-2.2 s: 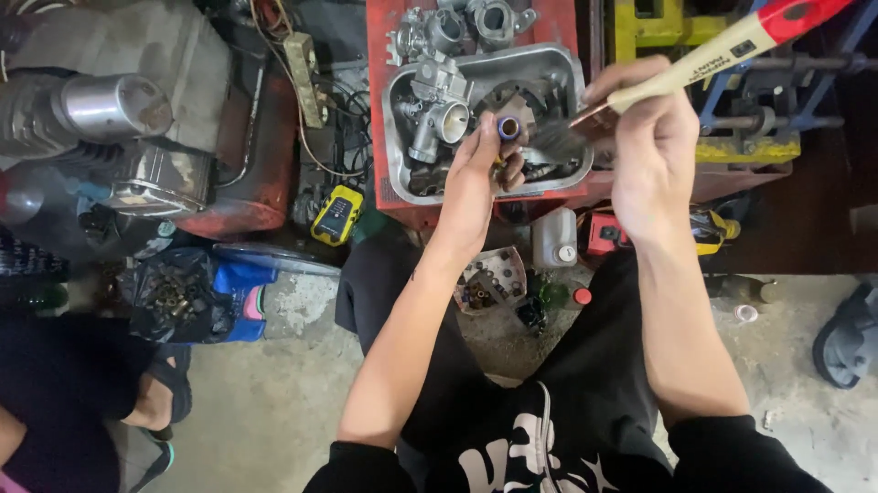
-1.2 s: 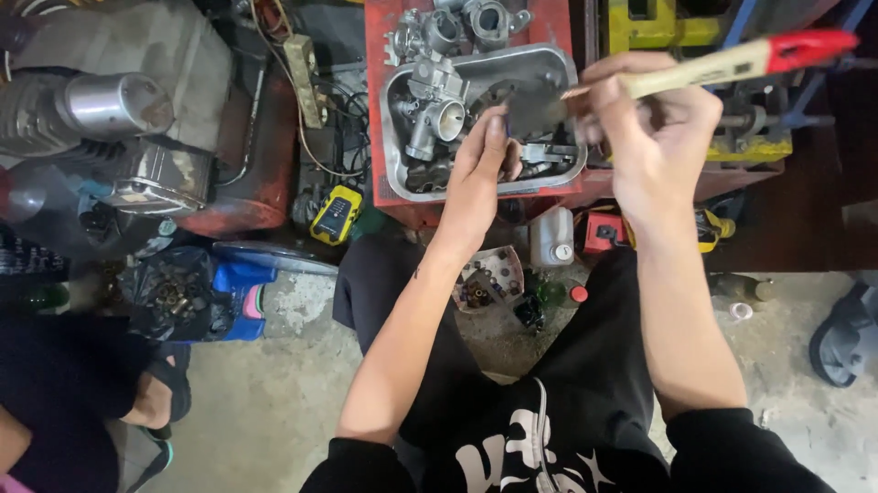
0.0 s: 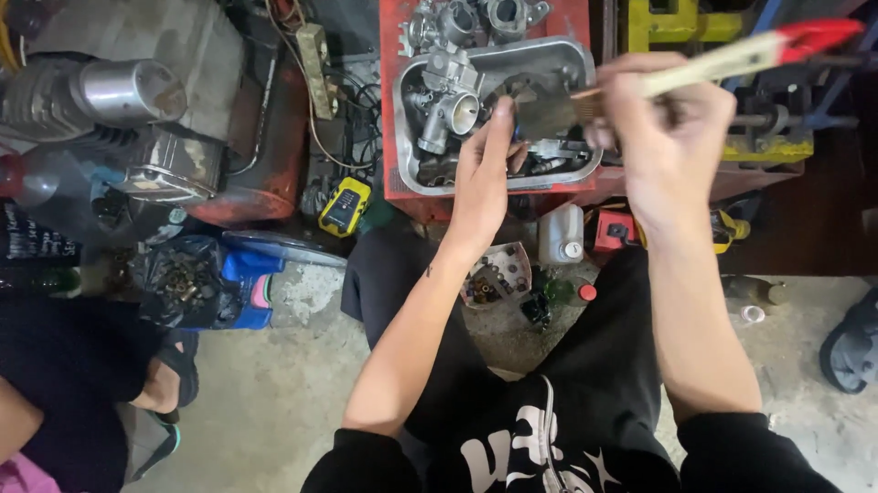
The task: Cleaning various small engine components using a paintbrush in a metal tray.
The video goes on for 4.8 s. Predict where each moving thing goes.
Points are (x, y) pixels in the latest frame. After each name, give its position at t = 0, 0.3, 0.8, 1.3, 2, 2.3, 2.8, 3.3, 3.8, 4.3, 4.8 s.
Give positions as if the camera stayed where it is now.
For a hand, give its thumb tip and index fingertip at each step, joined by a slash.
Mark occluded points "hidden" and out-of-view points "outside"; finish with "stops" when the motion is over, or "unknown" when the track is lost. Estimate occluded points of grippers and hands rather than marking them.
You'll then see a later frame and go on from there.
paintbrush with red-tipped cream handle: (683, 74) (679, 71) (711, 74) (692, 88) (694, 87) (685, 89) (707, 93) (610, 105) (591, 112) (625, 121) (677, 103)
blue roller weight: (516, 134) (515, 124) (521, 113) (512, 122) (513, 122) (507, 123) (512, 121) (530, 120) (540, 117) (519, 123) (521, 133)
yellow roller weight: hidden hidden (494, 136) hidden hidden hidden hidden hidden (485, 151) (496, 152) (507, 153)
left hand: (501, 110)/(540, 124) (495, 111)/(527, 135) (515, 124)/(531, 101) (493, 109)/(519, 136) (500, 106)/(526, 138) (493, 109)/(521, 137) (492, 108)/(523, 135) (510, 120)/(531, 124) (522, 127)/(534, 118) (501, 127)/(523, 122) (498, 131)/(530, 119)
right hand: (618, 75)/(611, 63) (619, 69)/(610, 61) (630, 71)/(628, 58) (597, 91)/(604, 67) (608, 104)/(609, 76) (604, 105)/(604, 76) (619, 85)/(618, 60) (542, 135)/(576, 103) (543, 145)/(559, 125) (574, 144)/(567, 98) (607, 120)/(575, 113)

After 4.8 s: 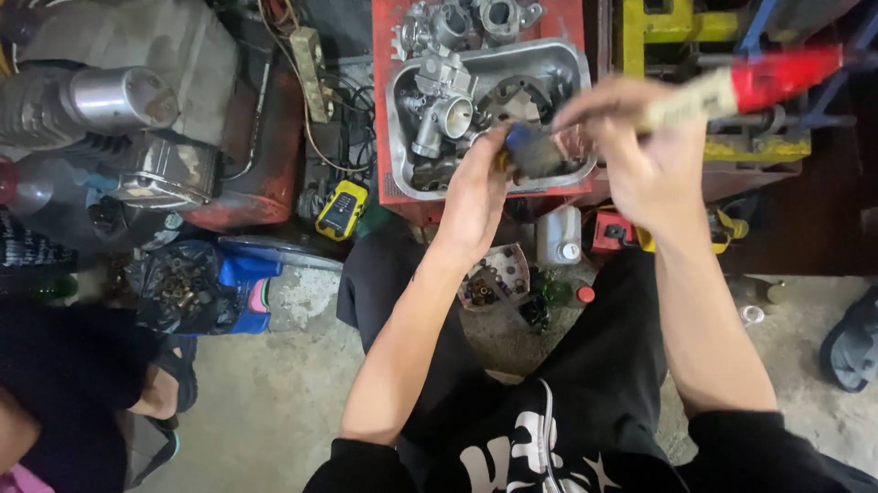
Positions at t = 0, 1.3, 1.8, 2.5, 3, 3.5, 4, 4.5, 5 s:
paintbrush with red-tipped cream handle: (672, 110) (670, 116) (712, 121) (756, 127) (764, 140) (800, 188) (781, 222) (735, 239) (684, 207)
blue roller weight: (517, 138) (506, 140) (564, 169) (564, 169) (565, 169) (565, 169) (535, 192) hidden hidden
left hand: (493, 138)/(525, 125) (486, 134)/(511, 128) (512, 139)/(525, 135) (556, 167)/(570, 148) (590, 137)/(593, 120) (566, 134)/(555, 149) (531, 195)/(535, 188) (469, 275)/(453, 294) (507, 294)/(506, 292)
right hand: (601, 127)/(569, 120) (584, 92)/(584, 112) (667, 76)/(641, 97) (739, 101)/(708, 100) (713, 123)/(681, 115) (753, 170)/(721, 161) (751, 207)/(734, 197) (679, 244)/(681, 212) (620, 217)/(635, 183)

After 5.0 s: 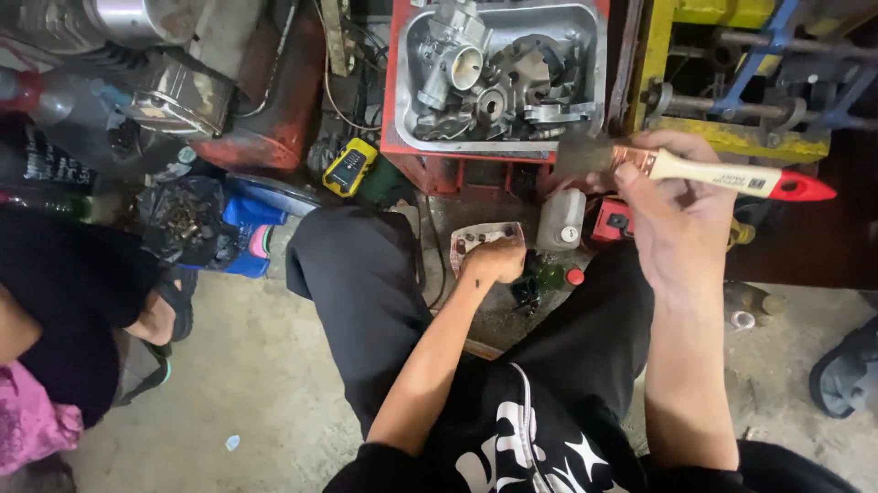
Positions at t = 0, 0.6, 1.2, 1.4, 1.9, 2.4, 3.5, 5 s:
paintbrush with red-tipped cream handle: (693, 170) (686, 29) (712, 10) outside outside outside outside outside
yellow roller weight: hidden (503, 33) (518, 57) (519, 57) (523, 36) (527, 37) (511, 35) (512, 16)
left hand: (506, 267)/(505, 265) (483, 17)/(523, 32) (497, 35)/(529, 43) (500, 35)/(526, 37) (520, 57)/(518, 21) (524, 64)/(514, 13) (488, 33)/(520, 24) outside/(524, 24)
right hand: (625, 176)/(646, 141) (583, 56)/(619, 13) (588, 38)/outside (593, 33)/outside (612, 21)/outside outside (598, 27)/outside outside

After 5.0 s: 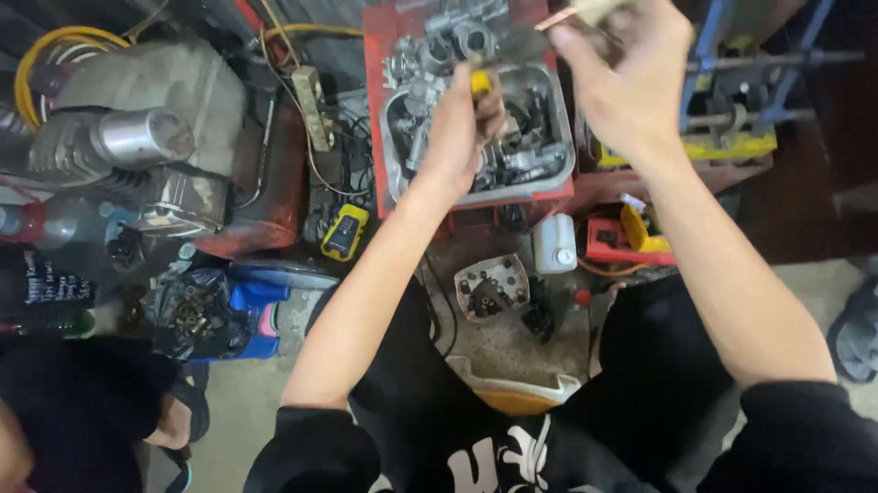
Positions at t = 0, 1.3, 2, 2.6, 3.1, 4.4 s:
paintbrush with red-tipped cream handle: (597, 7) (647, 31) (653, 32) (662, 36) (668, 37) hidden
yellow roller weight: (480, 82) (492, 98) hidden hidden (511, 78) hidden
left hand: (475, 61)/(491, 86) (480, 67)/(510, 111) (497, 81)/(519, 75) (506, 93)/(516, 74) (508, 97)/(512, 68) (473, 301)/(470, 295)
right hand: (561, 34)/(567, 7) (560, 74)/(581, 37) (570, 73)/(597, 31) (585, 67)/(615, 29) (581, 73)/(612, 33) unknown

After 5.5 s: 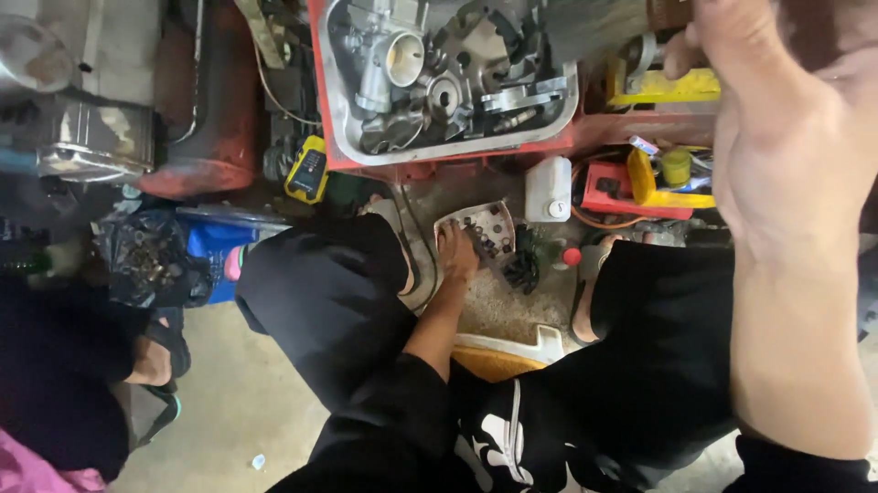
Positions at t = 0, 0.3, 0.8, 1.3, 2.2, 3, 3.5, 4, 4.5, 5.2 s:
paintbrush with red-tipped cream handle: (645, 16) (681, 4) outside outside outside outside outside outside outside outside
left hand: (470, 248)/(459, 229) (466, 252)/(458, 235) (461, 235)/(459, 238) (521, 242)/(530, 237) outside outside outside outside outside outside
right hand: (724, 5)/outside outside outside outside outside outside outside outside outside outside

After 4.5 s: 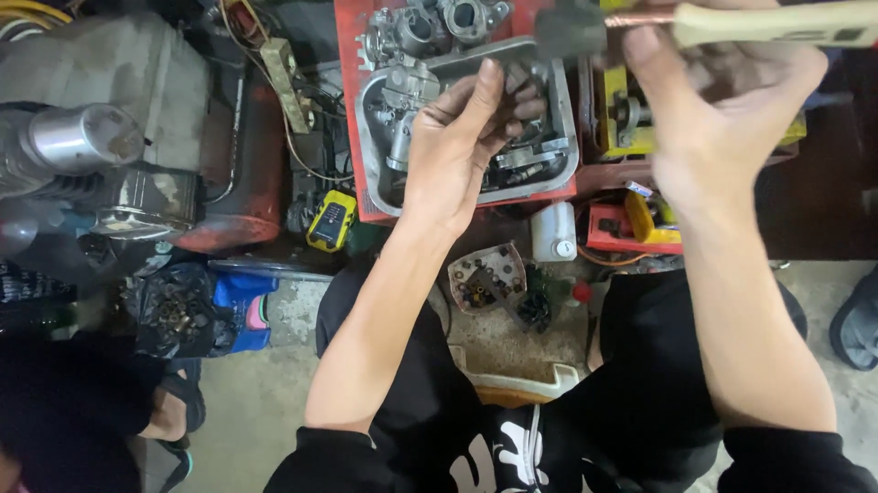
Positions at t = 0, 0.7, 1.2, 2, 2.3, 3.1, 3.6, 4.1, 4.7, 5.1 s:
paintbrush with red-tipped cream handle: (720, 25) (695, 57) (726, 23) (695, 49) (685, 57) (704, 55) (697, 49) (696, 54) (692, 51) (704, 42)
left hand: (490, 75)/(517, 87) (495, 84)/(520, 71) (510, 93)/(508, 49) (525, 105)/(472, 22) (524, 100)/(462, 23) (514, 94)/(519, 52) (504, 92)/(513, 59) (490, 80)/(518, 86) (497, 82)/(524, 90) (498, 83)/(527, 95)
right hand: (638, 45)/(716, 21) (619, 59)/(692, 19) (652, 45)/(754, 29) (621, 54)/(703, 20) (601, 66)/(650, 26) (625, 59)/(699, 16) (618, 61)/(702, 25) (607, 71)/(648, 28) (599, 62)/(628, 23) (620, 58)/(682, 20)

